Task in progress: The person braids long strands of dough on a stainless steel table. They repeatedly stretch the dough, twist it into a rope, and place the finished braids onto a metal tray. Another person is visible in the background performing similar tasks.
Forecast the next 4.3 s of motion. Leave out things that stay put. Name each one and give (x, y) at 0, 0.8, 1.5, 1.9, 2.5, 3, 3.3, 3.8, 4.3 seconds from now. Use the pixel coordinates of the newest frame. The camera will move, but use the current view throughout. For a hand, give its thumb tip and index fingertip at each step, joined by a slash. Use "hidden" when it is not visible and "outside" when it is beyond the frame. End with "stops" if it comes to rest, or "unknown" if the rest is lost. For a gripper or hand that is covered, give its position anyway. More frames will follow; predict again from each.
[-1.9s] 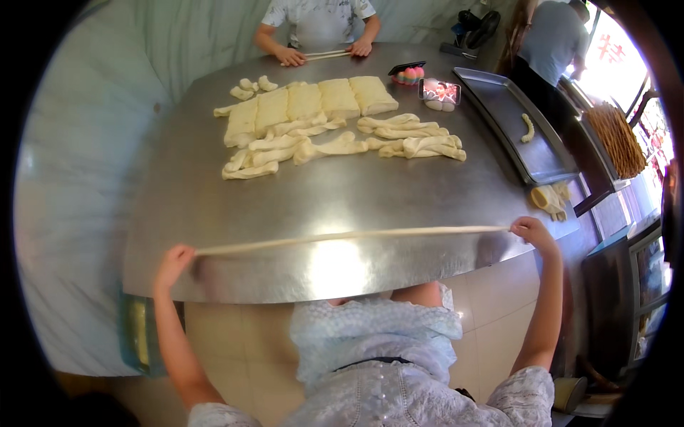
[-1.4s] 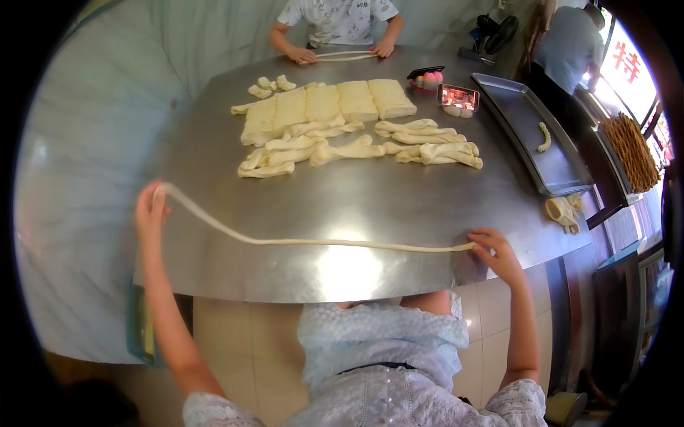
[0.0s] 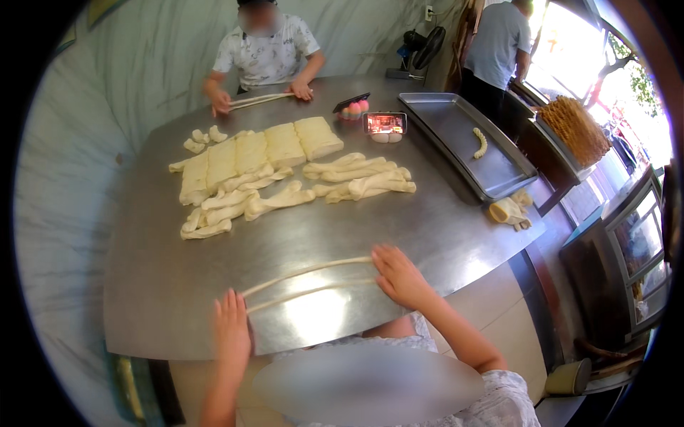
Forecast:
long dough strand: (310, 279) (310, 259) (312, 304) (310, 288) (314, 277) (312, 278) (315, 285) (313, 273) (314, 285)
left hand: (241, 315)/(239, 298) (240, 282)/(228, 264) (262, 335)/(249, 311) (269, 327)/(257, 303) (263, 286)/(257, 269) (278, 289)/(274, 270) (279, 293)/(270, 274) (284, 276)/(277, 254) (306, 311)/(302, 290)
right hand: (378, 275)/(375, 262) (377, 262)/(375, 250) (385, 296)/(379, 281) (380, 293)/(374, 283) (384, 265)/(382, 253) (375, 268)/(374, 255) (384, 271)/(383, 261) (376, 262)/(376, 250) (378, 278)/(375, 266)

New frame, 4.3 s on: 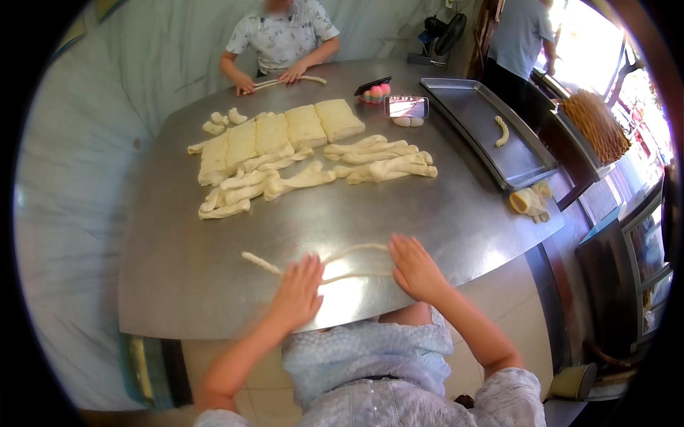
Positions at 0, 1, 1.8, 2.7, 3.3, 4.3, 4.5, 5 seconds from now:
long dough strand: (331, 267) (329, 285) (316, 287) (325, 288) (318, 265) (328, 260) (326, 281) (323, 277)
left hand: (321, 293)/(319, 271) (329, 315)/(326, 292) (344, 318)/(344, 290) (366, 318)/(365, 284) (377, 256)/(364, 236) (394, 277)/(391, 243) (398, 301)/(392, 270) (406, 276)/(396, 242)
right hand: (396, 262)/(393, 250) (406, 277)/(401, 269) (400, 282)/(394, 271) (406, 285)/(399, 274) (400, 251)/(398, 240) (411, 257)/(407, 244) (415, 280)/(411, 266) (415, 263)/(413, 253)

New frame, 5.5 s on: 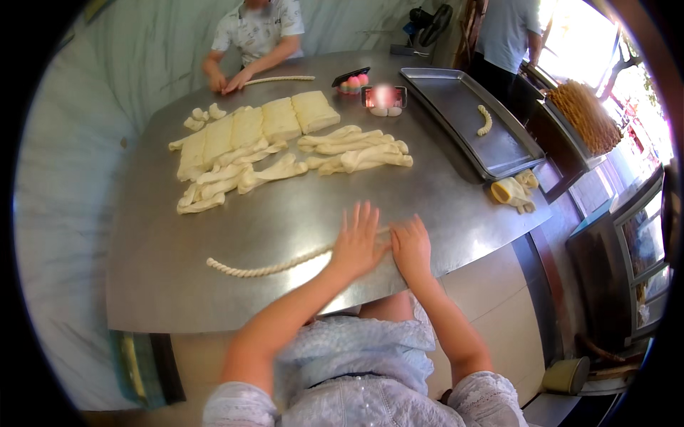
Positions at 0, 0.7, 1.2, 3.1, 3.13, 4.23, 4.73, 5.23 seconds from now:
long dough strand: (299, 259) (299, 271) (301, 269) (322, 253) (322, 255) (312, 253) (298, 257) (325, 199)
left hand: (389, 253)/(375, 217) (392, 297)/(388, 260) (401, 274)/(389, 241) (247, 284)/(241, 271) (250, 285)/(243, 272) (220, 291)/(216, 286) (191, 292)/(184, 285) (238, 246)/(238, 233)
right hand: (394, 242)/(393, 232) (397, 268)/(395, 261) (399, 260)/(398, 252) (434, 214)/(435, 203) (428, 220)/(427, 207) (380, 227)/(375, 217) (408, 223)/(411, 210) (403, 258)/(411, 240)

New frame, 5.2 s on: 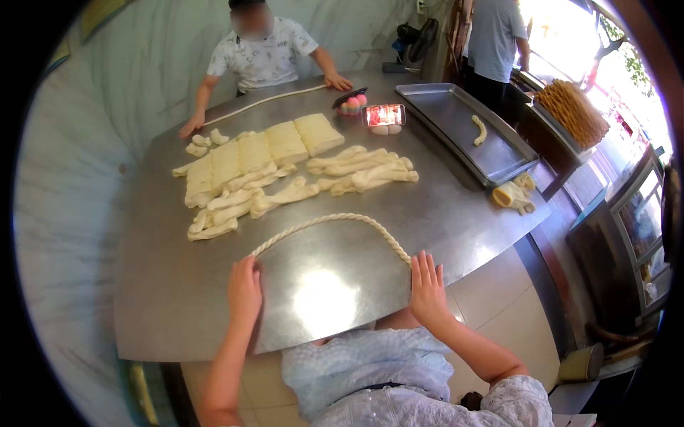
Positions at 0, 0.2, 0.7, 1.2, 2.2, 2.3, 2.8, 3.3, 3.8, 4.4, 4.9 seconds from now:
long dough strand: (337, 217) (340, 217) (330, 230) (323, 214) (350, 362) (341, 250) (330, 191) (307, 217) (323, 214) (261, 300) (291, 274)
left hand: (252, 270)/(251, 257) (236, 243)/(231, 236) (230, 268)/(224, 256) (235, 252)/(220, 246) (159, 289)/(159, 292) (182, 288)/(181, 287) (242, 276)/(233, 266) (208, 283)/(202, 274) (249, 306)/(235, 293) (309, 282)/(304, 275) (323, 285)/(320, 281)
right hand: (416, 268)/(422, 250) (431, 214)/(453, 201) (430, 233)/(428, 220) (424, 204)/(436, 192) (518, 212)/(520, 211) (505, 224)/(507, 219) (441, 214)/(454, 198) (427, 253)/(429, 237) (440, 222)/(443, 214) (394, 276)/(392, 265) (417, 264)/(417, 256)

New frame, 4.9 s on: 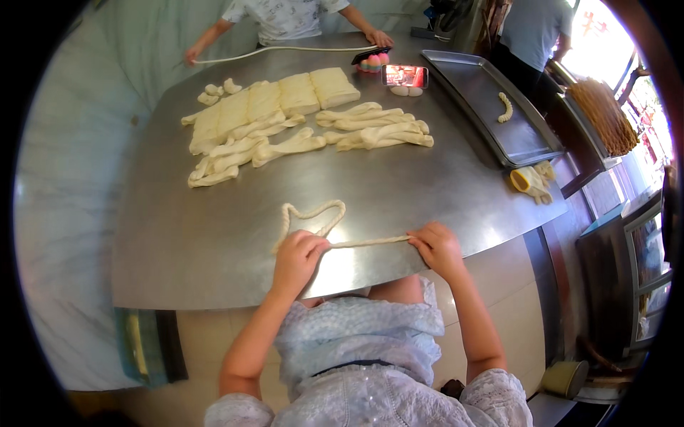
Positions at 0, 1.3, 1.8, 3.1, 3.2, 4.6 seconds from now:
long dough strand: (286, 230) (310, 214) (260, 196) (298, 272) (243, 319) (341, 144)
left hand: (318, 245)/(316, 240) (160, 219)/(160, 209) (174, 235)/(174, 240) (122, 264)/(123, 266) (114, 251)/(118, 250) (193, 235)/(192, 235)
right hand: (421, 237)/(422, 229) (431, 157)/(432, 133) (378, 212)/(402, 189) (561, 174)/(563, 174) (564, 171)/(567, 170) (479, 203)/(497, 193)

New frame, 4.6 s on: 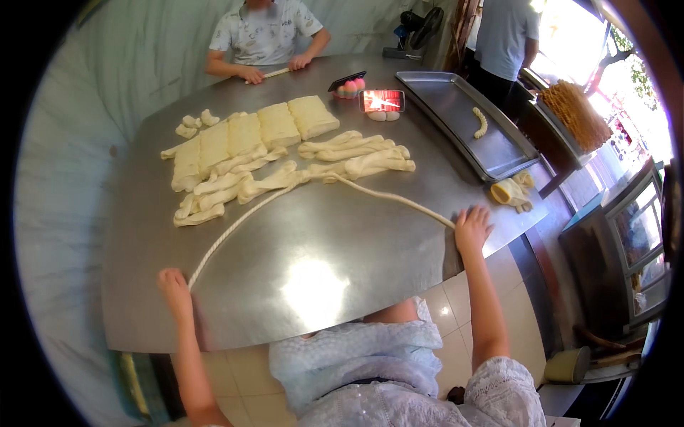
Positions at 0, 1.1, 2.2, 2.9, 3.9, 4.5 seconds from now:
long dough strand: (321, 176) (309, 202) (308, 237) (296, 312) (314, 285) (309, 246)
left hand: (181, 276)/(179, 276) (193, 313)/(181, 300) (189, 350)/(186, 344) (95, 340)/(95, 338) (266, 278)/(267, 268) (230, 251)/(227, 247)
right hand: (458, 217)/(475, 205) (472, 229)/(477, 216) (489, 250)/(489, 247) (514, 215)/(513, 214) (353, 245)/(352, 242) (392, 229)/(396, 221)

